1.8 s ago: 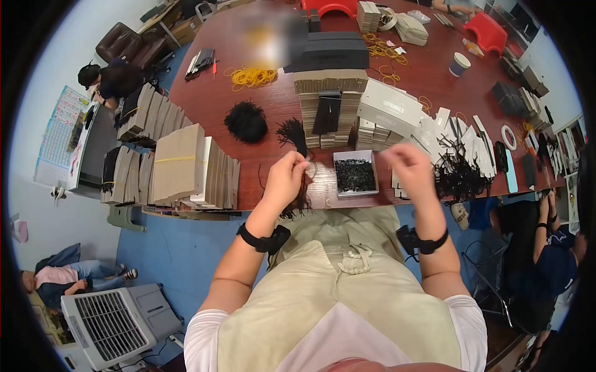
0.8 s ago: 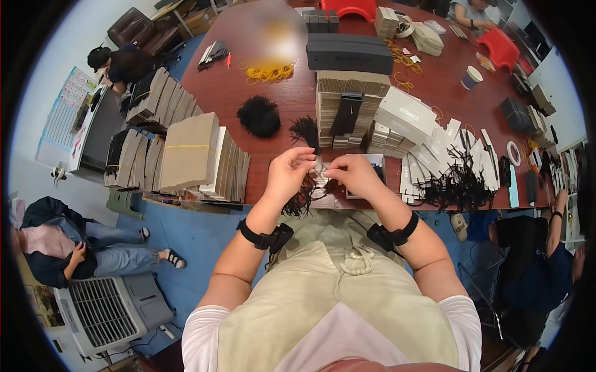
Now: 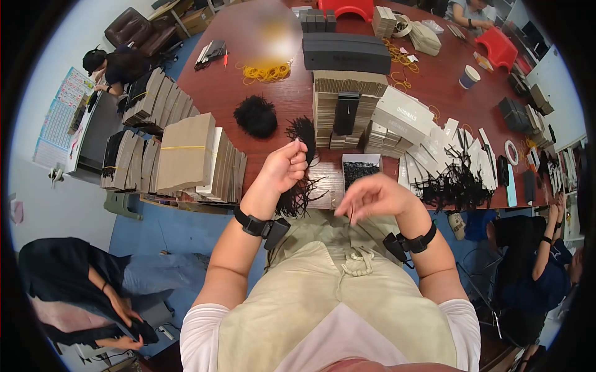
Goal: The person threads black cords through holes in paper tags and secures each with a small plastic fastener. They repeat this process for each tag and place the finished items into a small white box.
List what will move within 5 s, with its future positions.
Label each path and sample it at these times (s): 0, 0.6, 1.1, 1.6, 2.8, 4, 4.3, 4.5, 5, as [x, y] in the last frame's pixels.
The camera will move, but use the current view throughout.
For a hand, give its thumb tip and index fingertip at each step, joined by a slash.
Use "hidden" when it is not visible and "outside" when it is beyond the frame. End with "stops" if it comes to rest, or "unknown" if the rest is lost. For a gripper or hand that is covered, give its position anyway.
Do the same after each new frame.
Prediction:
black cord: [351, 214] [334, 172] [330, 174] [336, 172] [324, 187] [330, 185] [332, 183] [332, 183] [340, 180]
small black fastener: hidden hidden hidden hidden hidden [355, 163] [345, 168] [344, 168] [345, 173]
left hand: [296, 141]/[304, 147] [325, 162]/[339, 162] [327, 159]/[335, 163] [337, 176]/[342, 180] [331, 167]/[333, 168] [337, 170]/[339, 170] [339, 171]/[340, 170] [337, 171]/[340, 171] [340, 177]/[342, 180]
right hand: [357, 211]/[344, 203] [329, 181]/[337, 190] [341, 163]/[340, 158] [340, 164]/[334, 165] [364, 179]/[365, 176] [357, 166]/[359, 160] [348, 171]/[345, 165] [350, 169]/[345, 164] [354, 169]/[351, 167]

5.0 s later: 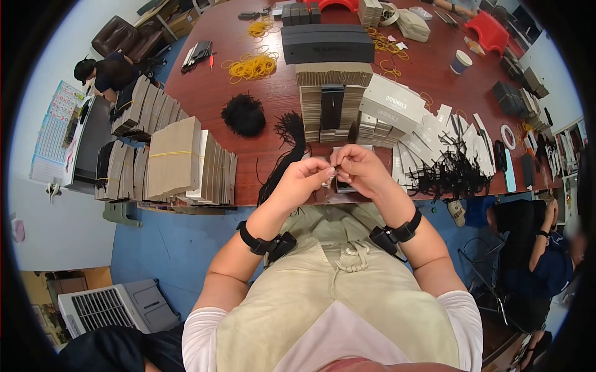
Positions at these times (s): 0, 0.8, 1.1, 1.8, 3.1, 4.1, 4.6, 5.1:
black cord: [330, 175] [337, 156] [335, 154] [331, 163] [322, 169] [326, 168] [326, 170] [336, 170]
left hand: [329, 172]/[333, 175] [329, 160]/[328, 161] [328, 160]/[328, 161] [325, 168]/[326, 162] [319, 158]/[321, 159] [321, 161]/[323, 168] [317, 170]/[314, 173] [334, 166]/[334, 179]
right hand: [344, 162]/[341, 161] [334, 163]/[335, 161] [335, 159]/[336, 157] [338, 159]/[345, 158] [344, 154]/[346, 149] [337, 167]/[336, 166] [354, 165]/[354, 164] [398, 112]/[405, 101]

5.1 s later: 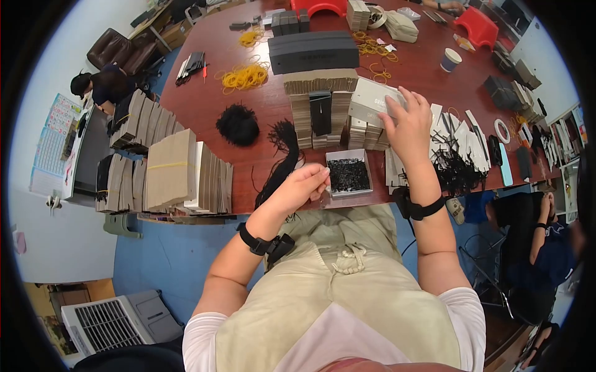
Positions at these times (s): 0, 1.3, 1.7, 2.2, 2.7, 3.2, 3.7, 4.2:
black cord: [328, 175] [317, 116] [315, 121] [307, 136] [311, 136] [318, 144] [332, 148] [338, 144]
printed paper tag: [380, 101] [322, 115] [320, 113] [324, 138] [315, 148] [314, 152] [324, 168] [317, 163]
left hand: [326, 171]/[327, 184] [310, 122]/[317, 130] [307, 130]/[311, 140] [302, 146]/[310, 150] [301, 158]/[306, 163] [288, 160]/[287, 155] [321, 158]/[324, 149] [311, 161]/[309, 156]
right hand: [386, 114]/[393, 103] [322, 131]/[334, 120] [321, 122]/[334, 119] [324, 145]/[324, 129] [320, 125]/[318, 131] [351, 117]/[335, 110] [353, 129]/[337, 125] [353, 138]/[339, 131]

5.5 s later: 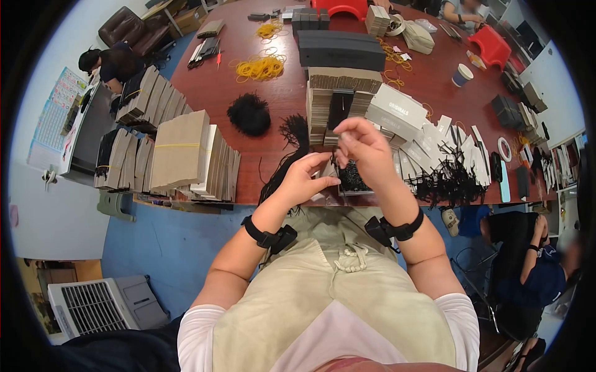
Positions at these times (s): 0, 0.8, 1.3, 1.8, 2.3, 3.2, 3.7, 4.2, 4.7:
black cord: [339, 151] [335, 158] [344, 156] [356, 152] [341, 161] [461, 158] hidden hidden hidden
printed paper tag: [330, 168] [321, 164] [321, 165] [328, 172] [326, 176] [448, 134] [436, 139] hidden hidden
black cord: hidden hidden hidden hidden hidden [307, 179] [314, 178] [311, 170] [365, 158]
left hand: [335, 181]/[335, 160] [329, 167]/[329, 157] [330, 172]/[329, 151] [334, 177]/[336, 153] [333, 180]/[333, 155] [317, 183]/[312, 173] [322, 173]/[318, 171] [314, 153]/[312, 160] [272, 141]/[283, 142]
right hand: [346, 137]/[339, 132] [350, 148]/[344, 142] [356, 136]/[348, 132] [388, 138]/[381, 128] [348, 159]/[355, 165] [460, 161]/[455, 164] [407, 156]/[404, 153] [367, 135]/[359, 133] [378, 151]/[372, 149]

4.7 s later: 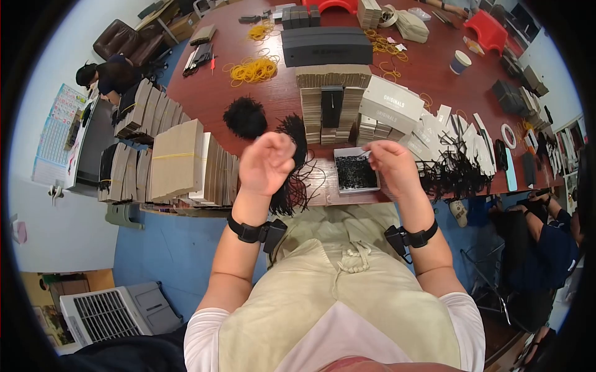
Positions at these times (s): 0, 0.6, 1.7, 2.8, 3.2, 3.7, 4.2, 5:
black cord: [361, 155] [336, 162] [323, 176] [326, 178] [328, 174] [332, 169] [330, 170] [335, 156]
left hand: [262, 145]/[273, 146] [325, 194]/[338, 171] [326, 160]/[326, 162] [331, 167]/[331, 166] [330, 165]/[330, 164] [331, 164]/[332, 165] [324, 173]/[321, 175] [328, 164]/[326, 162]
right hand: [374, 147]/[368, 146] [344, 159]/[336, 159] [357, 178]/[358, 177] [349, 149]/[351, 142] [343, 153]/[343, 148] [339, 162]/[330, 152] [343, 166]/[342, 162] [333, 164]/[338, 161]

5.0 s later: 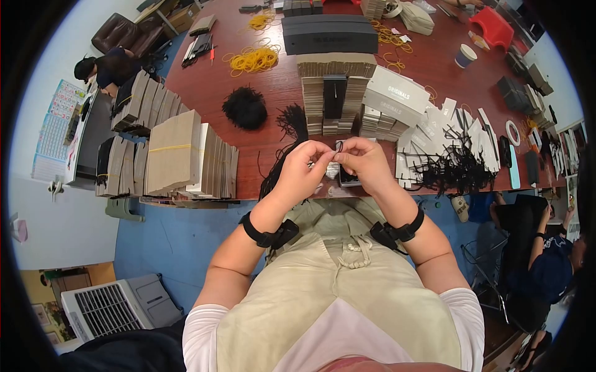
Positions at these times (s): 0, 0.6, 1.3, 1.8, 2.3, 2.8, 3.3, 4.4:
black cord: [337, 148] [331, 153] [332, 153] [325, 162] [332, 159] [332, 164] [334, 161] [337, 158]
left hand: [329, 156]/[328, 154] [327, 159]/[330, 147] [323, 145]/[330, 150] [324, 149]/[326, 153] [325, 154]/[327, 159] [327, 161]/[328, 166] [327, 165]/[326, 171] [332, 162]/[337, 167]
right hand: [335, 156]/[340, 153] [342, 151]/[349, 150] [341, 154]/[349, 154] [346, 146]/[349, 145] [342, 160]/[339, 157] [341, 162]/[340, 162] [344, 156]/[343, 153] [397, 106]/[406, 88]

